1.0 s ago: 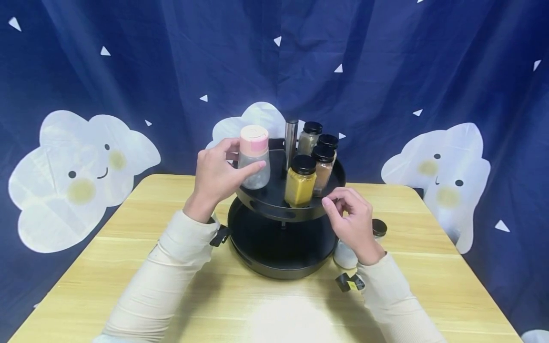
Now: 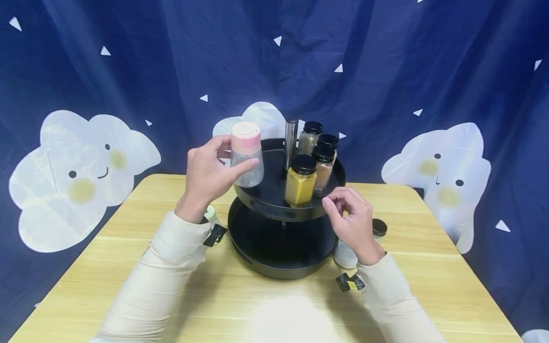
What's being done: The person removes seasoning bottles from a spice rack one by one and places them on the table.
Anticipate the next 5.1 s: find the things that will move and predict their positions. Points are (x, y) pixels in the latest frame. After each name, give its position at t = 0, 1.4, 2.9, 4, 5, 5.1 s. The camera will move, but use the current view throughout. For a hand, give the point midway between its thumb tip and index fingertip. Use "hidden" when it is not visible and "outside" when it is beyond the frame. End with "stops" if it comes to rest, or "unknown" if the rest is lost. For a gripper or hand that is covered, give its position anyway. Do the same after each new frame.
clear seasoning bottle with pink cap: (247, 154) (223, 157) (204, 166) (203, 180) (206, 195) (205, 198)
left hand: (245, 151) (219, 154) (198, 162) (197, 177) (199, 192) (199, 193)

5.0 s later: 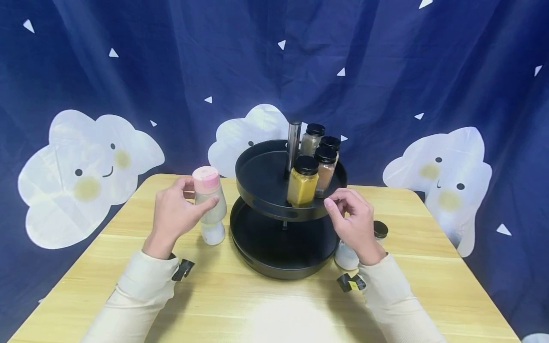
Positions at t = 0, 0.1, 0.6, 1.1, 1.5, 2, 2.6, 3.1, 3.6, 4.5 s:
clear seasoning bottle with pink cap: (209, 194) (210, 197) (211, 202) (211, 207) (212, 209) (211, 212) (214, 220) (216, 225) (218, 232) (220, 240)
left hand: (203, 191) (203, 193) (203, 199) (203, 203) (203, 206) (204, 206) (208, 216) (211, 221) (212, 228) (215, 237)

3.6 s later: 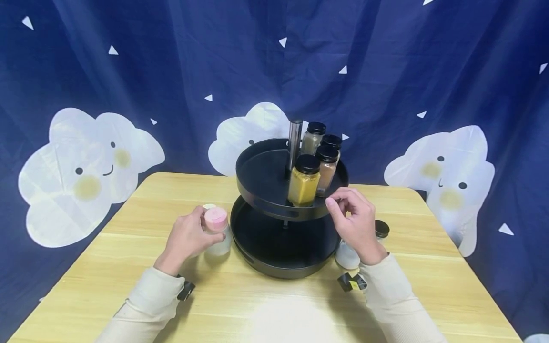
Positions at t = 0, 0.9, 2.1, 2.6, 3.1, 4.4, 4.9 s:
left hand: (212, 227) (215, 236) (213, 229) (242, 206) (301, 215) (244, 194) (240, 185)
right hand: (329, 201) (329, 201) (329, 200) (333, 195) (339, 191) (356, 180) (343, 171)

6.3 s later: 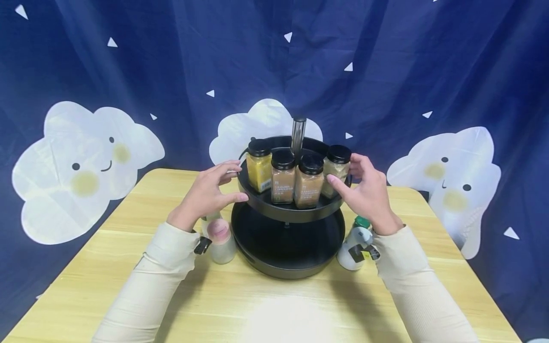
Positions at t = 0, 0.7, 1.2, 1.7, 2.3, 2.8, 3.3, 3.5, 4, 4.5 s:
black-lidded jar of gray-green spice: (335, 171) (336, 169) (338, 167) (339, 166) (340, 163) (342, 162) (344, 161) (344, 160) (348, 157) (351, 156)
right hand: (338, 169) (340, 166) (341, 164) (342, 163) (344, 161) (347, 160) (350, 157) (351, 157) (354, 153) (357, 153)

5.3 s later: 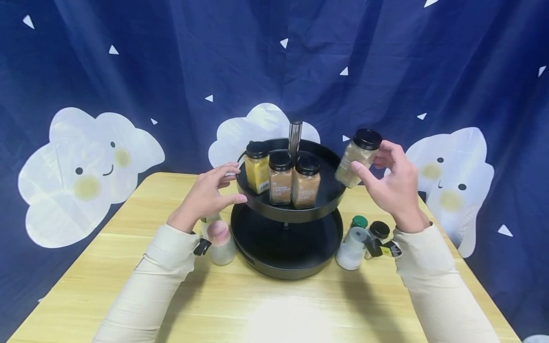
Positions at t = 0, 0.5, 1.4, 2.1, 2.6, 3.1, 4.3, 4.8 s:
black-lidded jar of gray-green spice: (358, 158) (368, 162) (375, 175) (382, 187) (386, 198) (387, 204) (389, 222) (391, 227)
right hand: (366, 155) (375, 159) (382, 172) (393, 181) (395, 188) (397, 193) (399, 213) (402, 220)

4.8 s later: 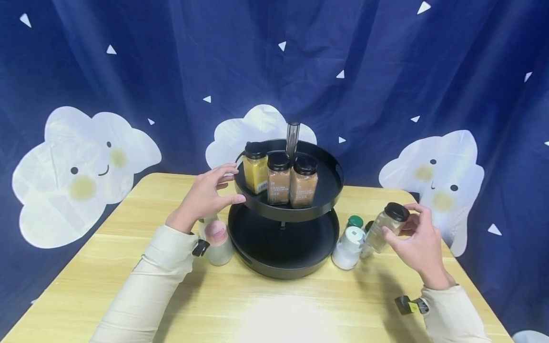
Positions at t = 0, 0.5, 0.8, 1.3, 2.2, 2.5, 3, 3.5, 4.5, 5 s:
black-lidded jar of gray-green spice: (386, 227) (387, 230) (387, 233) (384, 239) (378, 246) (377, 249) (374, 255) (374, 257) stops
right hand: (397, 219) (397, 223) (397, 227) (393, 231) (387, 240) (385, 244) (381, 249) stops

